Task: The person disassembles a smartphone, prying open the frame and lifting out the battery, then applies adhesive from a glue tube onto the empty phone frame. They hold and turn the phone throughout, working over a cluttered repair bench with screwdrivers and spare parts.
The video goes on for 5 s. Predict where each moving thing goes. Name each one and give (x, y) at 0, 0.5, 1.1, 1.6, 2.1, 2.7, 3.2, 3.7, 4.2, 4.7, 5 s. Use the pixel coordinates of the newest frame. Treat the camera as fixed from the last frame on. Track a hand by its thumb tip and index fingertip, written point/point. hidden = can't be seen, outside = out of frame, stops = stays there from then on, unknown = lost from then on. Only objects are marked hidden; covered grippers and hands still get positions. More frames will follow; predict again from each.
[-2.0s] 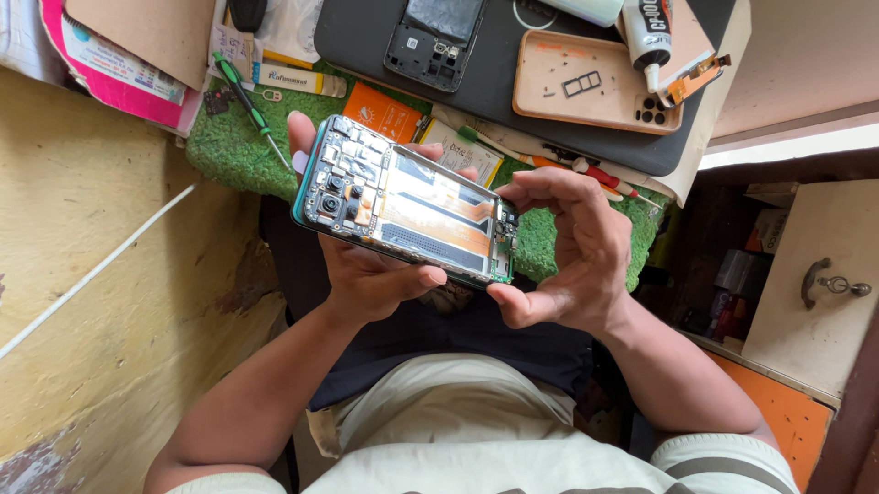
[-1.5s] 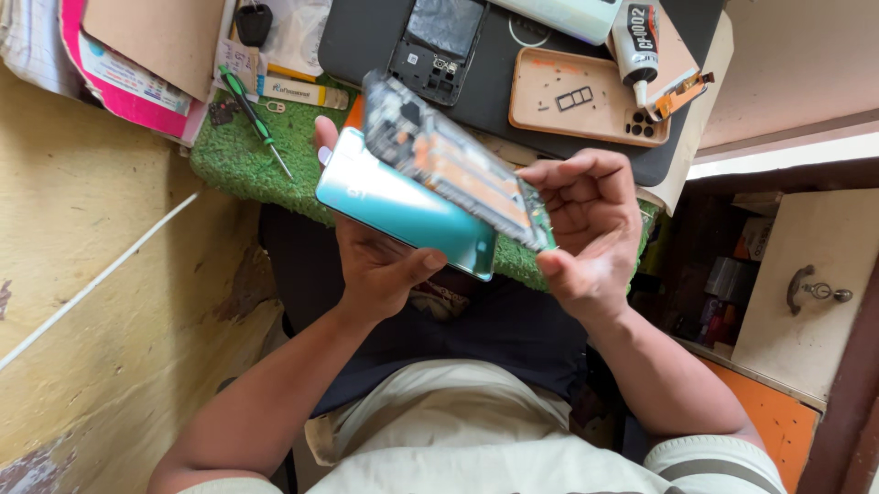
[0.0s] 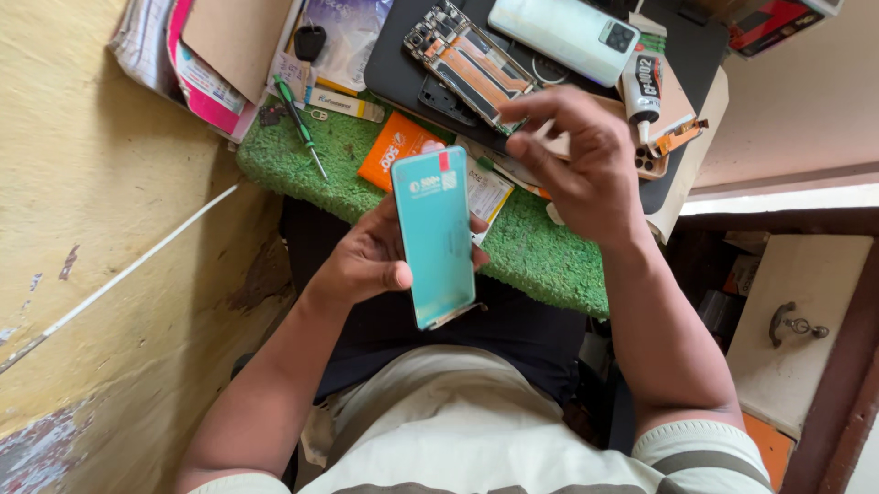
opened smartphone frame: (470, 65) (470, 65) (470, 65) (470, 65) (470, 65) (470, 65) (470, 65) (470, 65) (470, 65) (463, 71) (514, 74)
teal replacement screen: (435, 236) (476, 247) (486, 243) (486, 243) (488, 245) (380, 224) (344, 157) (368, 151) (372, 142) stops
small clear film with red tab: (444, 161) (487, 194) (496, 188) (499, 187) (505, 185) (465, 138) (423, 100) stops
left hand: (402, 276)/(444, 181) (472, 321)/(475, 186) (486, 317)/(492, 188) (486, 316)/(496, 191) (483, 317)/(493, 193) (382, 274)/(378, 171) (347, 197)/(338, 107) (364, 179)/(363, 126) (310, 167)/(314, 139) (410, 224)/(400, 200) (449, 217)/(447, 187)
right hand: (507, 144)/(505, 116) (496, 206)/(510, 169) (498, 197)/(519, 169) (504, 199)/(513, 181) (517, 188)/(518, 185) (482, 140)/(489, 141) (419, 257)/(445, 138) (415, 214)/(439, 102) (404, 201)/(431, 106) (475, 142)/(494, 73) (519, 124)/(528, 79)

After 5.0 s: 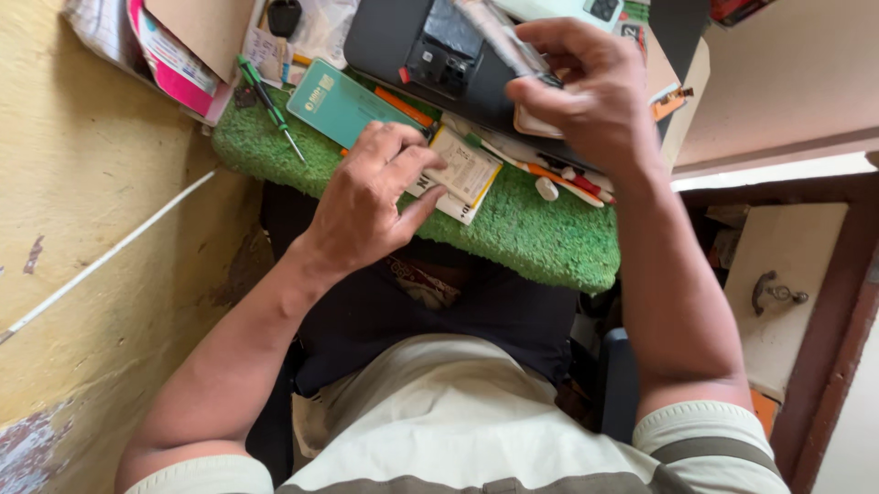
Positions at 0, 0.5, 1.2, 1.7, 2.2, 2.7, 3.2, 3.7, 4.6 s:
opened smartphone frame: (503, 38) (572, 251) (568, 234) (593, 228) stops
glue tube: (632, 34) (632, 34) (632, 34) (632, 34) (702, 49) (563, 235) (473, 239) (445, 222) (527, 194)
white glue tube cap: (630, 101) (630, 101) (630, 101) (630, 101) (601, 131) (569, 163) (535, 197) (503, 162) (517, 71)
left hand: (441, 192)/(438, 160) (502, 275)/(521, 180) (504, 262)/(518, 177) (527, 250)/(529, 191) (525, 168)/(531, 138) (518, 253)/(524, 237) (447, 246)/(458, 263) (427, 229)/(441, 239) (509, 242)/(507, 247)
right hand: (509, 92)/(516, 46) (627, 234)/(590, 248) (568, 273)/(601, 211) (624, 157)/(662, 121) (717, 77)/(722, 72) (608, 220)/(611, 220) (529, 215)/(539, 202) (496, 173)/(497, 169) (528, 220)/(530, 209)

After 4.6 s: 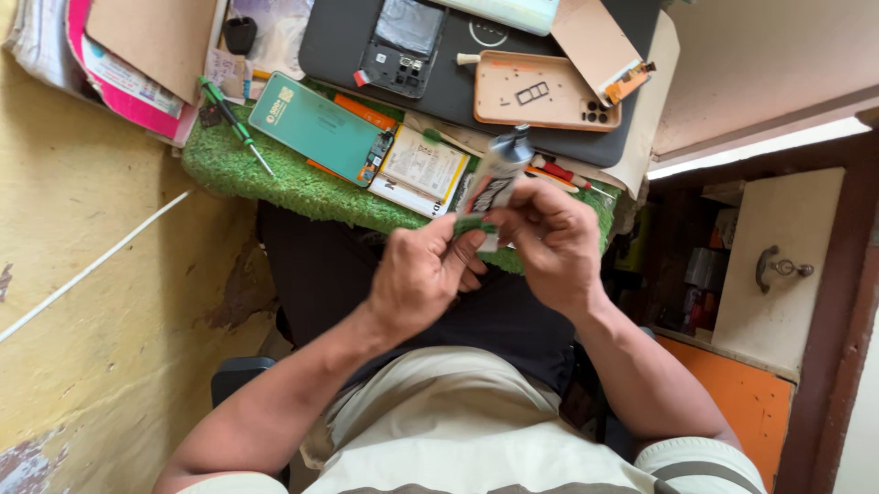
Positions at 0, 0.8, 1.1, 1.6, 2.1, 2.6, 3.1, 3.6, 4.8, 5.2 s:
opened smartphone frame: (524, 202) (524, 202) (524, 202) (524, 202) (524, 202) (524, 202) (524, 202) (469, 167) (452, 157) (451, 155)
glue tube: (492, 184) (543, 207) (535, 207) (539, 230) (587, 258) (678, 216) (582, 186) (505, 194) (491, 189) (493, 186)
left hand: (477, 233)/(477, 240) (518, 240)/(523, 212) (520, 229)/(518, 216) (525, 246)/(526, 241) (559, 308)/(568, 282) (485, 260)/(489, 179) (476, 260)/(482, 176) (457, 264)/(471, 232) (455, 256)/(465, 229) (455, 256)/(465, 227)
right hand: (495, 210)/(495, 198) (540, 234)/(543, 219) (538, 234)/(534, 211) (553, 289)/(548, 219) (591, 282)/(586, 253) (687, 244)/(687, 230) (591, 208)/(597, 173) (521, 209)/(517, 178) (522, 203)/(508, 184) (523, 199)/(509, 180)

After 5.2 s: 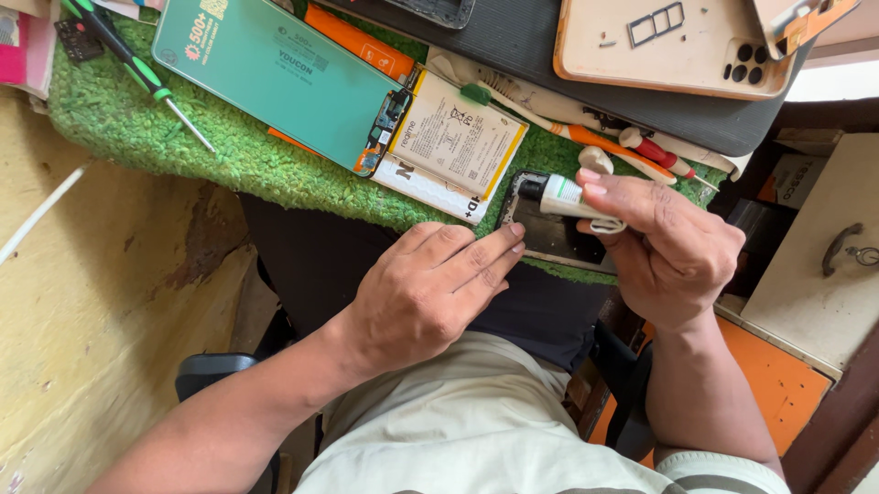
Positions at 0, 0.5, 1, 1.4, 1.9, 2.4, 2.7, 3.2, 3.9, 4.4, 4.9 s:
opened smartphone frame: (560, 233) (561, 232) (561, 231) (562, 229) (562, 228) (562, 227) (561, 227) (592, 230) (622, 249) (617, 230) (614, 228)
glue tube: (571, 199) (569, 195) (568, 192) (566, 196) (568, 195) (570, 194) (570, 192) (657, 191) (696, 272) (568, 256) (568, 250)
right hand: (601, 205)/(593, 186) (602, 194)/(590, 180) (605, 194)/(594, 176) (612, 200)/(594, 180) (615, 201)/(595, 181) (614, 200)/(596, 179) (618, 199)/(597, 179) (665, 196)/(692, 180) (689, 286)/(726, 276) (585, 265)/(599, 251) (591, 266)/(596, 249)

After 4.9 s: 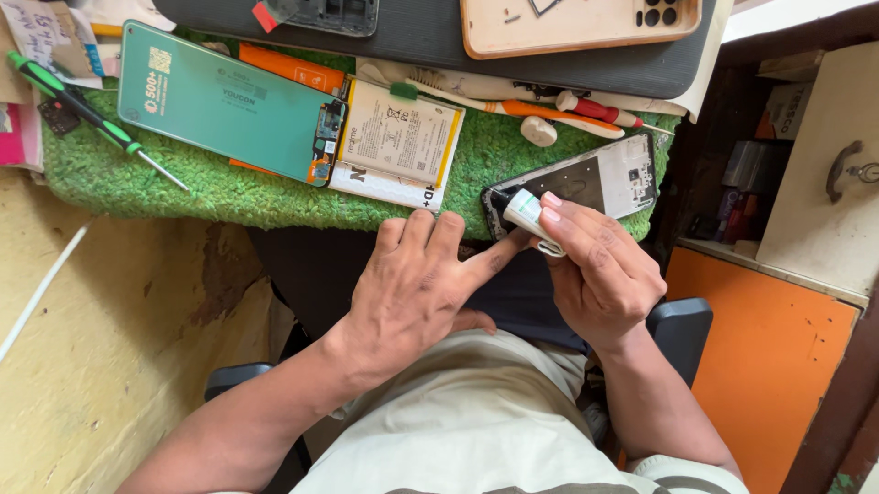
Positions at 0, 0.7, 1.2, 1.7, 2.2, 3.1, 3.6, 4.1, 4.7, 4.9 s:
glue tube: (529, 215) (542, 212) (533, 215) (538, 217) (549, 213) (546, 213) (547, 212) (548, 213) (546, 212) (559, 208)
right hand: (557, 228)/(551, 208) (560, 221)/(563, 206) (564, 225)/(561, 208) (565, 225)/(561, 208) (567, 225)/(568, 208) (565, 224)/(567, 208) (570, 224)/(572, 208) (570, 223)/(576, 207) (567, 224)/(576, 208) (571, 221)/(582, 205)

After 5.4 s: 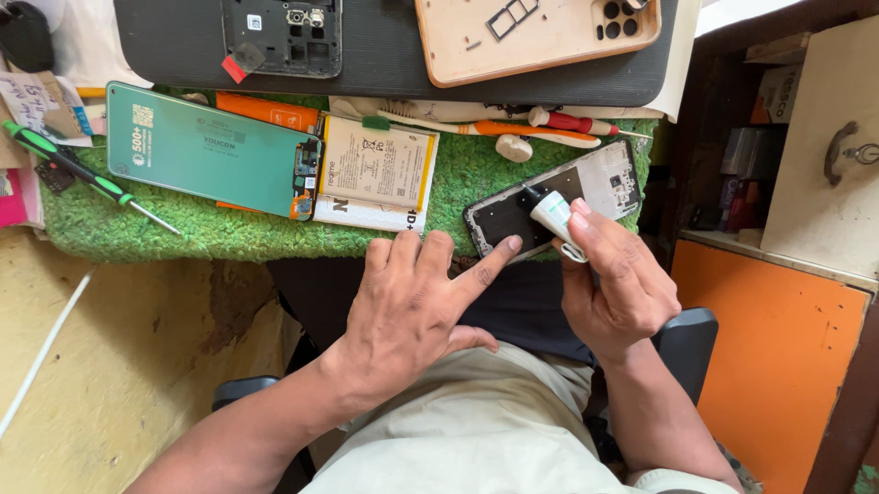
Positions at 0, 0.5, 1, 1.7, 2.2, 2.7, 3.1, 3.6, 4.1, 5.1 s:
glue tube: (555, 217) (562, 214) (559, 215) (576, 207) (570, 210) (578, 207) (595, 201) (597, 200) (591, 205) (598, 204)
left hand: (490, 349)/(516, 241) (492, 300)/(446, 195) (489, 289)/(457, 203) (491, 283)/(457, 207) (492, 284)/(456, 207) (493, 284)/(458, 207) (492, 285)/(458, 209) (493, 288)/(457, 213) stops
right hand: (568, 228)/(575, 213) (572, 226)/(582, 212) (575, 227)/(584, 212) (584, 220)/(597, 204) (583, 222)/(596, 206) (593, 219)/(607, 202) (601, 215)/(618, 199) (605, 213)/(621, 198) (603, 216)/(619, 201) (611, 214)/(632, 196)

